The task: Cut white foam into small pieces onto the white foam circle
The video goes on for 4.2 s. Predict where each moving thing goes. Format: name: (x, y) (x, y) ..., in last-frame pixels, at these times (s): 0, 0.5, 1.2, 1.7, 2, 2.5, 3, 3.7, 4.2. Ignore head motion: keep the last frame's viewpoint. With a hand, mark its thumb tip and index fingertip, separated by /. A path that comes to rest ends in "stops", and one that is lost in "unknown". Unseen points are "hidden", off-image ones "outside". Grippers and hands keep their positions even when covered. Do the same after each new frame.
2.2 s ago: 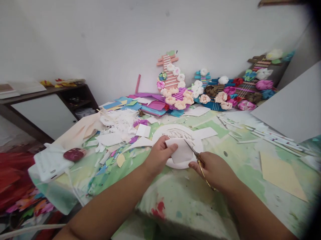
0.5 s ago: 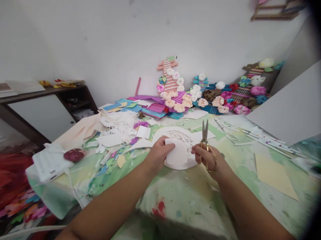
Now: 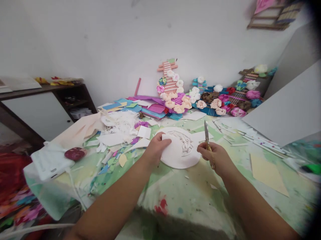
gold-handled scissors: (208, 143) (185, 131) (195, 138) (198, 142) (196, 148) (188, 154) (187, 153) (187, 153) (188, 157)
white foam piece: (172, 151) (170, 142) (169, 142) (180, 149) (172, 136) (175, 145) (173, 147) (174, 147) (176, 150)
left hand: (172, 140)/(170, 138) (169, 136)/(168, 132) (168, 134)/(167, 133) (179, 154)/(181, 144) (173, 139)/(171, 132) (181, 149)/(179, 140) (177, 143)/(178, 139) (180, 145)/(179, 139) (182, 150)/(182, 142)
right hand: (198, 148)/(198, 150) (181, 136)/(186, 139) (190, 140)/(190, 146) (188, 147)/(189, 143) (187, 148)/(191, 151) (183, 154)/(188, 163) (182, 156)/(188, 164) (182, 157)/(189, 166) (181, 162)/(188, 164)

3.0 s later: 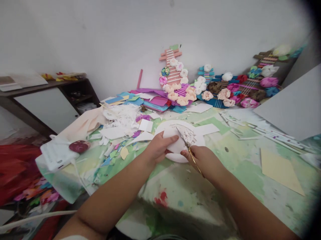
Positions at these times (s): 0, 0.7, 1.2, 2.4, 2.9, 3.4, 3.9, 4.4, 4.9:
gold-handled scissors: (189, 147) (188, 147) (189, 151) (196, 144) (207, 138) (210, 130) (181, 127) (195, 133) (189, 147)
white foam piece: (174, 141) (174, 141) (176, 144) (169, 136) (184, 154) (169, 137) (173, 140) (171, 135) (170, 131)
left hand: (178, 137)/(179, 132) (180, 139)/(180, 133) (182, 144)/(182, 136) (173, 132)/(171, 124) (189, 152)/(190, 146) (173, 133)/(172, 127) (177, 136)/(176, 132) (172, 137)/(171, 127) (172, 132)/(168, 127)
right hand: (182, 150)/(190, 159) (183, 151)/(190, 161) (182, 156)/(189, 158) (189, 146)/(189, 151) (192, 145)/(193, 147) (200, 134)/(200, 135) (181, 132)/(183, 134) (188, 137)/(193, 143) (181, 151)/(183, 151)

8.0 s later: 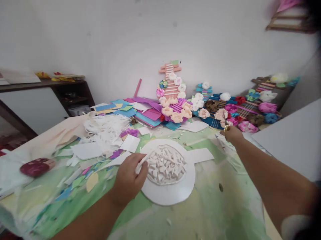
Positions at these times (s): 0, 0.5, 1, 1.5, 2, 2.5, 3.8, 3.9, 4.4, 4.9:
gold-handled scissors: (227, 126) (214, 120) (177, 141) (168, 144) (184, 172) (183, 191) (180, 195) (179, 193) (191, 166) (182, 162)
white foam piece: (142, 163) (142, 159) (147, 157) (146, 159) (148, 159) (159, 179) (158, 176) (158, 175) (162, 179) (149, 172)
left hand: (144, 161)/(147, 157) (141, 161)/(146, 154) (149, 160)/(148, 153) (145, 162)/(147, 154) (149, 162)/(149, 153) (160, 187)/(161, 172) (159, 182)/(162, 168) (159, 182)/(162, 169) (162, 186)/(164, 171) (147, 171)/(150, 161)
right hand: (223, 130)/(225, 130) (212, 124)/(215, 126) (173, 148)/(178, 149) (168, 150)/(170, 152) (176, 177)/(184, 178) (172, 201)/(186, 204) (170, 200)/(184, 216) (171, 201)/(184, 216) (176, 176)/(179, 173) (171, 174)/(174, 174)

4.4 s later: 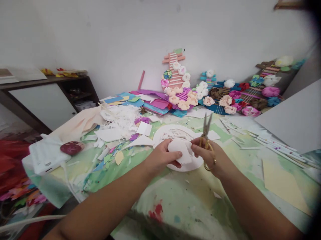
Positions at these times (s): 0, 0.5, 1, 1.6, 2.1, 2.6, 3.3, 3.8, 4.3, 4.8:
gold-handled scissors: (205, 138) (198, 135) (178, 131) (194, 145) (195, 157) (194, 155) (194, 157) (210, 136) (197, 130) (188, 130)
white foam piece: (181, 150) (171, 144) (165, 139) (164, 139) (177, 143) (178, 145) (176, 145) (181, 151) (167, 140) (168, 139)
left hand: (183, 153)/(182, 144) (169, 143)/(170, 137) (167, 142)/(167, 137) (166, 139)/(166, 132) (178, 144)/(179, 138) (179, 146)/(181, 144) (178, 145)/(179, 143) (183, 151)/(183, 147) (168, 135)/(168, 135) (167, 146)/(170, 139)
right hand: (193, 146)/(194, 146) (189, 145)/(191, 146) (178, 137)/(181, 138) (186, 148)/(192, 151) (189, 163)/(197, 165) (188, 160)/(198, 167) (186, 160)/(198, 170) (192, 143)/(198, 146) (190, 137)/(194, 138) (187, 135)/(193, 137)

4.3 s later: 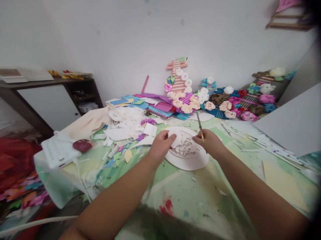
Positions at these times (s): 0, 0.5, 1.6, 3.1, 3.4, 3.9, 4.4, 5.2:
gold-handled scissors: (201, 131) (193, 131) (202, 156) (205, 135) (190, 134) (193, 133) (205, 134) (201, 155)
white foam piece: (175, 139) (176, 139) (188, 149) (176, 139) (175, 139) (176, 142) (178, 140) (187, 147)
left hand: (177, 134)/(175, 135) (174, 145)/(177, 138) (188, 154)/(190, 153) (178, 141)/(178, 139) (174, 138)/(174, 139) (175, 142)/(176, 144) (178, 138)/(178, 139) (189, 149)/(186, 149)
right hand: (195, 137)/(199, 138) (192, 136)/(197, 138) (197, 160)/(208, 166) (200, 138)/(207, 142) (185, 137)/(192, 139) (188, 136)/(196, 140) (198, 133)/(204, 143) (196, 159)/(207, 168)

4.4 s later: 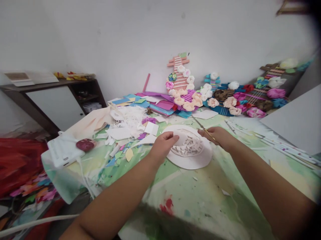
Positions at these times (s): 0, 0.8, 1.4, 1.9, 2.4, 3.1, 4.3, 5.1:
gold-handled scissors: (207, 133) (203, 154) (202, 155) (202, 155) (202, 155) (203, 143) (205, 139) (202, 159)
white foam piece: (179, 139) (188, 146) (186, 147) (186, 146) (187, 147) (190, 151) (189, 154) (184, 143)
left hand: (178, 136)/(179, 137) (190, 148)/(187, 148) (189, 148)/(186, 147) (189, 145)/(188, 140) (192, 148)/(192, 145) (195, 153)/(192, 152) (192, 153)/(193, 153) (188, 144)/(187, 143)
right hand: (200, 132)/(207, 141) (198, 158)/(209, 167) (198, 160)/(208, 166) (198, 161)/(209, 167) (197, 162)/(209, 166) (195, 149)/(196, 151) (198, 150)/(203, 157) (196, 163)/(206, 172)

